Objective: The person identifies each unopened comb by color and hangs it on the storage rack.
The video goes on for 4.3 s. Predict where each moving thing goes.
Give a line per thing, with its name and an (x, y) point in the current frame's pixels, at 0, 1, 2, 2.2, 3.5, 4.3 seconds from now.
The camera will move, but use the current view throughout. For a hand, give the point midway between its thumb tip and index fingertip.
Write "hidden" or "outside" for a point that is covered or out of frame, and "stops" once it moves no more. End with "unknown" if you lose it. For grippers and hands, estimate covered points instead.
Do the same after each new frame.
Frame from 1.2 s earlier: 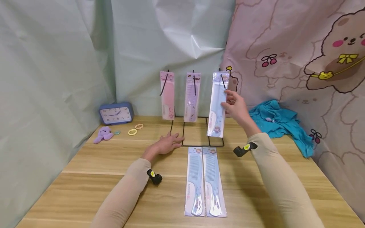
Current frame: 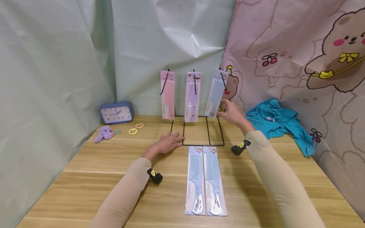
packaged blue comb: (213, 180) (213, 180) (231, 179) (238, 176) (229, 124) (226, 122)
right hand: (213, 106) (213, 148) (222, 167) (226, 164) (229, 122) (223, 118)

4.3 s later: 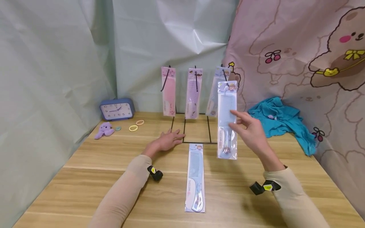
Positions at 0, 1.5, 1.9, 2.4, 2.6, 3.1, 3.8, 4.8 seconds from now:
packaged blue comb: (227, 120) (218, 92) stops
packaged blue comb: (196, 177) (196, 177) (196, 177) (196, 177) (196, 177) (196, 177) (203, 177) (229, 128)
right hand: (225, 116) (218, 97) (213, 106) (199, 129) (195, 143) (186, 162) (194, 161) (228, 118)

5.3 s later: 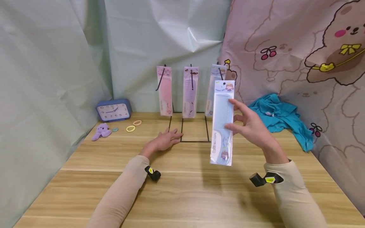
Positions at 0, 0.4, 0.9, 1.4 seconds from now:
packaged blue comb: (223, 123) (220, 116) (214, 99) hidden
right hand: (221, 112) (218, 106) (212, 92) unknown

